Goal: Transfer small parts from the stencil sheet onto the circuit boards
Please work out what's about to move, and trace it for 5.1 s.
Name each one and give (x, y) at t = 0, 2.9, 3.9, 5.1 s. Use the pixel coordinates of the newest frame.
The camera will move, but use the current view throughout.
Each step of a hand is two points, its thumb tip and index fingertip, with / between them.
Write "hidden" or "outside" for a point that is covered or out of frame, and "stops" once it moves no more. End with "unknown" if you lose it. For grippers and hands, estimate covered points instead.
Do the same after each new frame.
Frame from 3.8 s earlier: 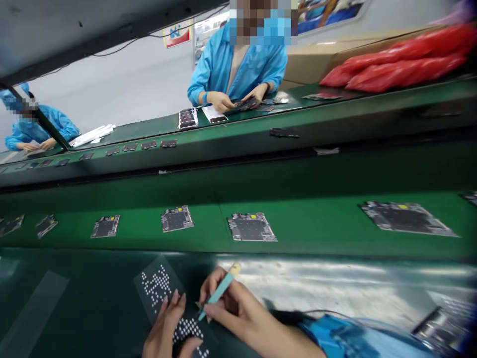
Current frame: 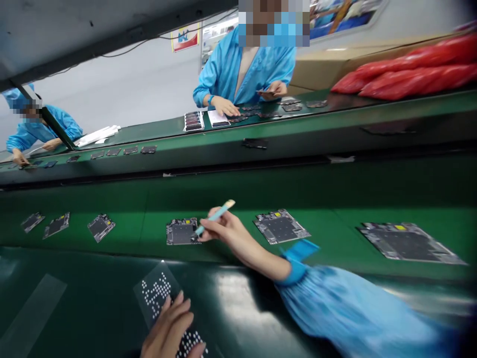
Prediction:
light blue tweezers: (214, 218) (236, 258) (188, 212) (230, 309)
right hand: (198, 219)/(209, 219) (223, 256)/(231, 259) (175, 210)/(185, 212) (214, 324)/(222, 315)

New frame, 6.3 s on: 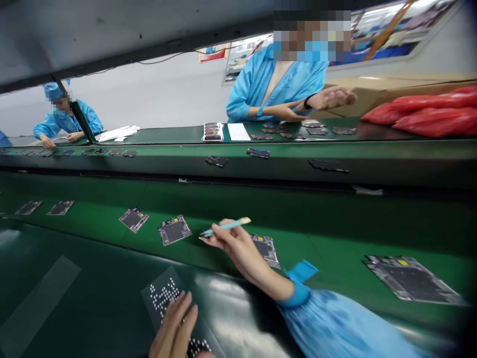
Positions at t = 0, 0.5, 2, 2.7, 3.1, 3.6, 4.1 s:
light blue tweezers: (225, 227) (187, 216) (226, 318) (234, 323) (229, 326) (238, 226) (226, 214)
right hand: (212, 226)/(219, 228) (178, 217)/(185, 217) (209, 321)/(210, 324) (215, 324)/(219, 328) (210, 327)/(213, 332) (221, 227)/(230, 226) (215, 210)/(223, 213)

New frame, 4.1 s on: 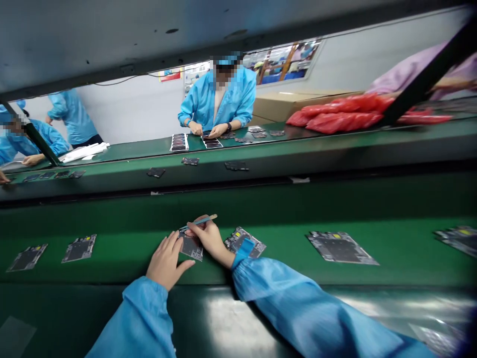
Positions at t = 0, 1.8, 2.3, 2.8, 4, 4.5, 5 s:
light blue tweezers: (198, 223) (221, 341) (219, 347) (191, 251) (170, 227) (209, 301) (192, 320)
right hand: (186, 221)/(195, 222) (205, 352)/(213, 350) (205, 357)/(212, 355) (178, 251)/(186, 253) (160, 226)/(166, 228) (194, 306)/(201, 300) (177, 330)/(179, 330)

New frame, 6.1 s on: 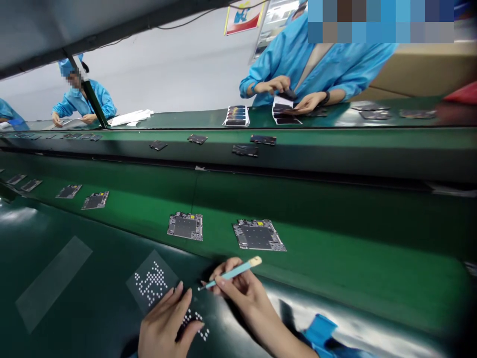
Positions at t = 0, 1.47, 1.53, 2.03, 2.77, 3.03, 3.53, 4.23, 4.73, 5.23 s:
light blue tweezers: (231, 273) (229, 212) (231, 212) (292, 200) (375, 272) (289, 273) (210, 292) (212, 300) (251, 255) (239, 267)
circuit board with metal shield: (185, 226) (231, 237) (234, 238) (259, 243) (253, 300) (236, 297) (236, 297) (236, 297) (236, 297) (227, 299)
left hand: (193, 315)/(194, 289) (213, 247)/(210, 235) (216, 248)/(213, 237) (249, 270)/(241, 241) (211, 294)/(243, 288) (175, 298)/(173, 266) (181, 309)/(179, 280) (178, 314)/(167, 279) (192, 314)/(189, 282) (214, 325)/(213, 290)
right hand: (218, 274)/(226, 274) (216, 210)/(226, 209) (218, 210)/(228, 209) (276, 191)/(282, 197) (361, 273)/(337, 261) (275, 272)/(270, 269) (197, 293)/(201, 293) (198, 301)/(203, 307) (233, 258)/(245, 255) (220, 269)/(236, 268)

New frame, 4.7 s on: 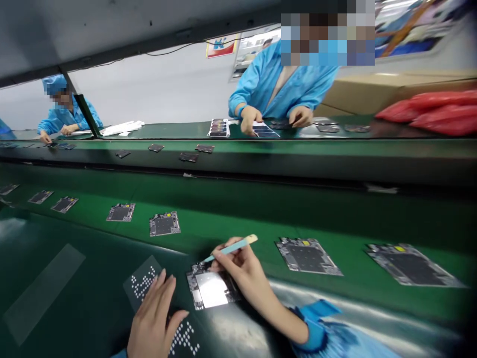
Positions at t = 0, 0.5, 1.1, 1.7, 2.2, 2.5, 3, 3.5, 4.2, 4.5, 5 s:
light blue tweezers: (230, 249) (221, 261) (284, 245) (287, 276) (201, 286) (200, 286) (258, 219) (253, 222) (284, 232) (219, 274) (216, 290)
circuit board with metal shield: (212, 285) (209, 287) (222, 284) (410, 270) stops
left hand: (182, 310)/(179, 280) (203, 318)/(201, 286) (221, 349)/(210, 295) (187, 301)/(186, 269) (173, 305)/(172, 277) (172, 302)/(170, 275) (217, 289)/(213, 259) (235, 259)/(236, 248) (183, 282)/(184, 259) (185, 299)/(182, 277) (184, 300)/(182, 282)
right hand: (215, 252)/(226, 250) (205, 264)/(220, 263) (265, 241)/(276, 242) (267, 275)/(270, 277) (190, 290)/(196, 293) (186, 290)/(194, 296) (243, 216)/(253, 217) (241, 218)/(250, 219) (270, 228)/(273, 232) (209, 279)/(215, 275) (203, 292)/(208, 294)

